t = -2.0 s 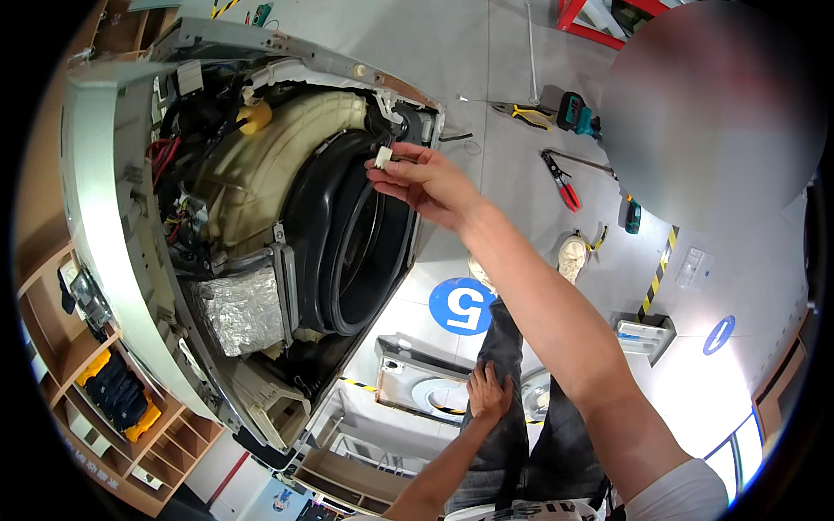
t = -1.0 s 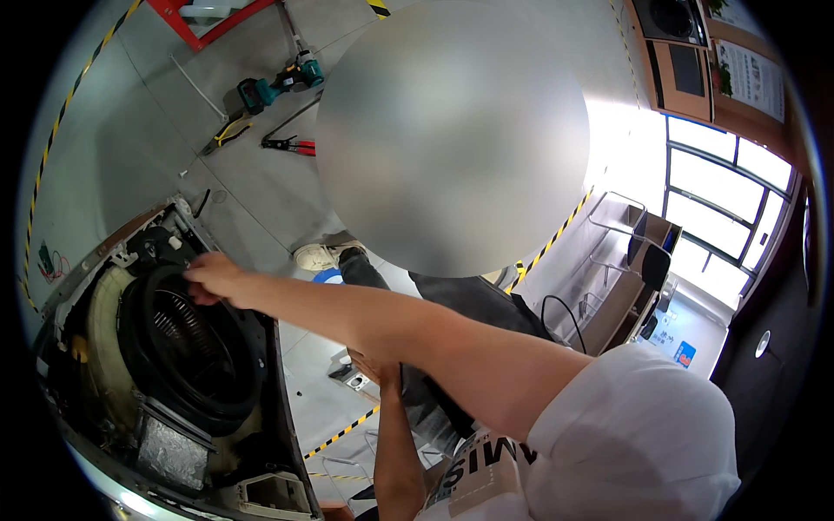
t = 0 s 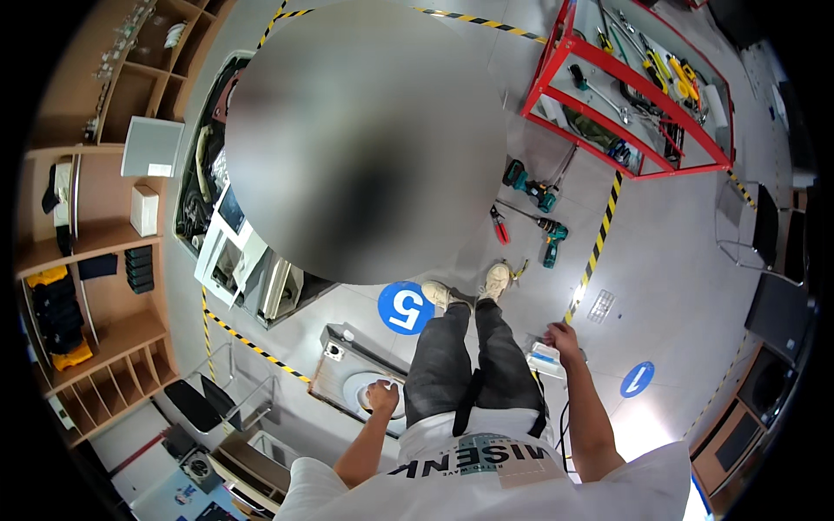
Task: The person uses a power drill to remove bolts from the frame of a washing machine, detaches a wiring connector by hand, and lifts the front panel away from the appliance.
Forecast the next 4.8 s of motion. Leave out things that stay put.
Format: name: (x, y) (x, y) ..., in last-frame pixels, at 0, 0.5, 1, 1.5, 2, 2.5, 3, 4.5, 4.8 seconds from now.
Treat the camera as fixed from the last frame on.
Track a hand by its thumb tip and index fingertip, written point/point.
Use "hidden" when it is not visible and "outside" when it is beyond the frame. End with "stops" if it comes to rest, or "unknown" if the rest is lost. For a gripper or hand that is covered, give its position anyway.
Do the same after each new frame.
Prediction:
silver washing machine control panel: (232, 224) (232, 224) (232, 224) (232, 224) (232, 224) (232, 224) (211, 166) (315, 194) (345, 207)
left hand: (395, 386)/(388, 385) (391, 376)/(388, 377) (361, 364)/(360, 363) (378, 354)/(376, 356) (391, 375)/(391, 376) (325, 366)/(327, 367) (218, 299)/(232, 300) (200, 368)/(213, 355) (234, 390)/(248, 382)
right hand: (550, 325)/(548, 326) (546, 315)/(545, 315) (535, 288)/(535, 289) (529, 214)/(529, 217) (519, 222)/(519, 223) (498, 201)/(500, 201) (368, 59)/(381, 71) (438, 67)/(426, 88) (442, 73)/(437, 94)

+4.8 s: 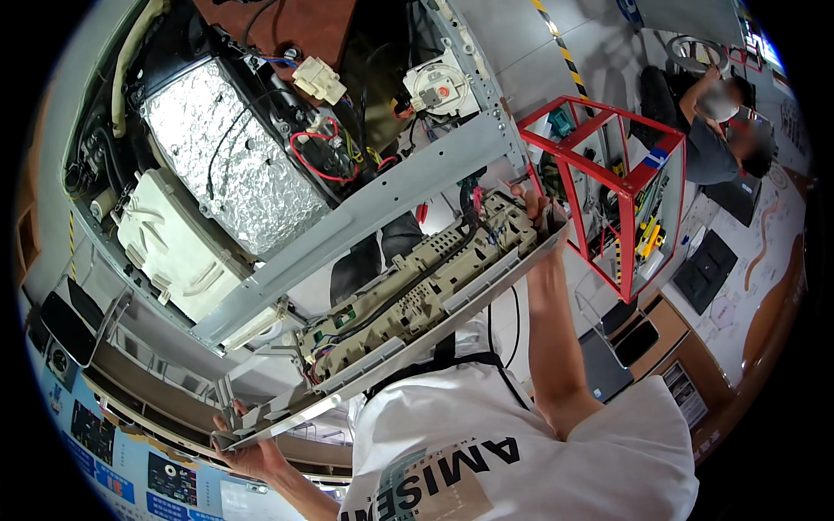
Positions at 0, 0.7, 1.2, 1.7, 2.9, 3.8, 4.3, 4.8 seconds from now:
silver washing machine control panel: (404, 317) (391, 310) (371, 320) (363, 330) (372, 325) (352, 312) (350, 280) (349, 276)
left hand: (212, 436)/(211, 413) (246, 440)/(226, 406) (260, 443)/(234, 409) (263, 444)/(238, 411) (258, 441)/(236, 404) (185, 411)/(184, 386) (178, 339)/(189, 331) (199, 336)/(210, 324)
right hand: (559, 202)/(538, 218) (539, 208)/(534, 184) (537, 195)/(533, 172) (536, 189)/(529, 165) (533, 186)/(526, 165) (566, 158)/(531, 152) (576, 124)/(535, 119) (569, 121)/(532, 110)

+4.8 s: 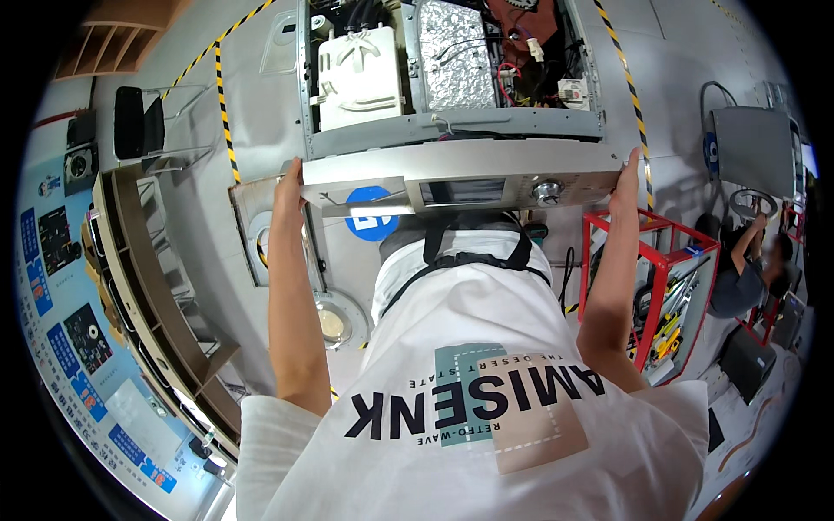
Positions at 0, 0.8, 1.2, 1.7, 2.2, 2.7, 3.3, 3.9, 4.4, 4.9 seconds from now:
silver washing machine control panel: (467, 178) (470, 207) (472, 207) (469, 202) (478, 186) (487, 124) (463, 73) (493, 81) stops
left hand: (297, 159)/(309, 163) (302, 201)/(316, 203) (305, 199)/(313, 199) (294, 200)/(303, 198) (254, 178)/(269, 175) (257, 31)/(264, 47) (302, 14)/(284, 36) (459, 215)/(463, 205) (507, 170)/(500, 153) (520, 170)/(526, 183)
right hand: (639, 147)/(618, 148) (608, 185)/(588, 180) (606, 190)/(587, 181) (609, 189)/(592, 182) (629, 184)/(616, 171) (619, 142)/(621, 133) (598, 100)/(602, 120) (509, 253)/(506, 254) (476, 243)/(476, 242) (519, 203)/(519, 200)

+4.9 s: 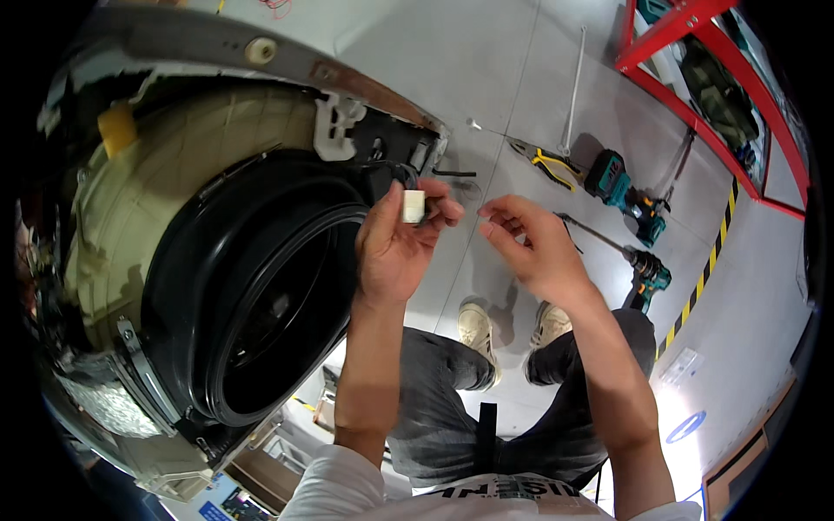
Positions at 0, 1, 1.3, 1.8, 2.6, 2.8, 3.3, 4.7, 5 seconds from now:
white wiring connector on black cable: (413, 206) (445, 173) (440, 163) (418, 188) (403, 214) (404, 213) (434, 195) (416, 221) (413, 209)
left hand: (386, 188)/(438, 186) (397, 171)/(424, 190) (381, 186)/(405, 205) (380, 177)/(399, 175) (377, 189)/(407, 160) (389, 186)/(403, 166) (417, 171)/(425, 153) (415, 193)/(421, 164) (398, 204)/(400, 177)
right hand: (491, 229)/(492, 216) (446, 196)/(432, 155) (461, 148)/(419, 160) (430, 203)/(405, 173) (409, 234)/(408, 195) (408, 233)/(410, 193) (433, 217)/(450, 181) (419, 234)/(440, 206) (420, 237)/(434, 209)

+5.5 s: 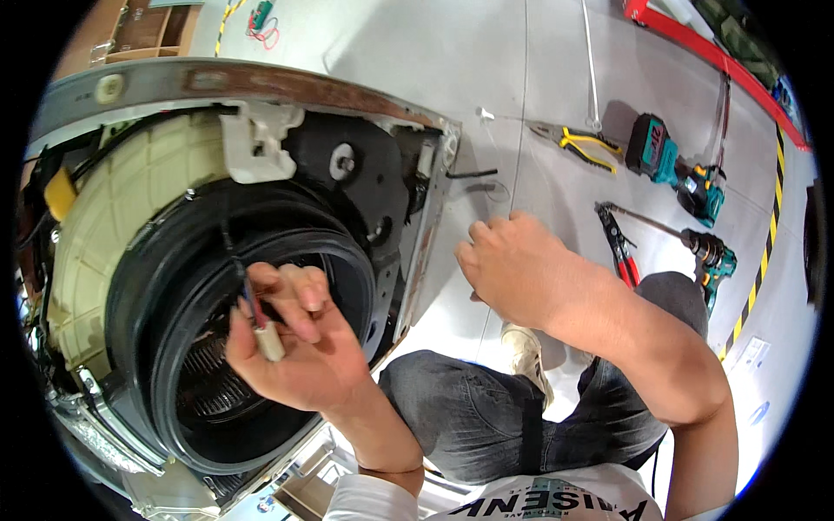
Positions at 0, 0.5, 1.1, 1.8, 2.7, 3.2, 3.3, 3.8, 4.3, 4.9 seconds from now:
white wiring connector on black cable: (268, 341) (271, 338) (303, 304) (313, 305) hidden hidden hidden hidden (461, 140) (458, 145)
left hand: (230, 311)/(266, 267) (234, 318)/(274, 296) (267, 285)/(312, 247) (318, 268)/(317, 231) (435, 139)/(440, 157) (426, 149)/(445, 182) (422, 149)/(443, 182) (428, 131)/(444, 166) (437, 106)/(461, 139) (437, 112)/(456, 145)
right hand: (489, 277)/(483, 266) (501, 351)/(483, 324) (507, 355)/(502, 337) (513, 334)/(503, 309) (524, 214)/(528, 183) (515, 213)/(522, 186) (514, 213)/(522, 186) (481, 189)/(479, 148) (562, 184)/(566, 152) (554, 188)/(554, 151)

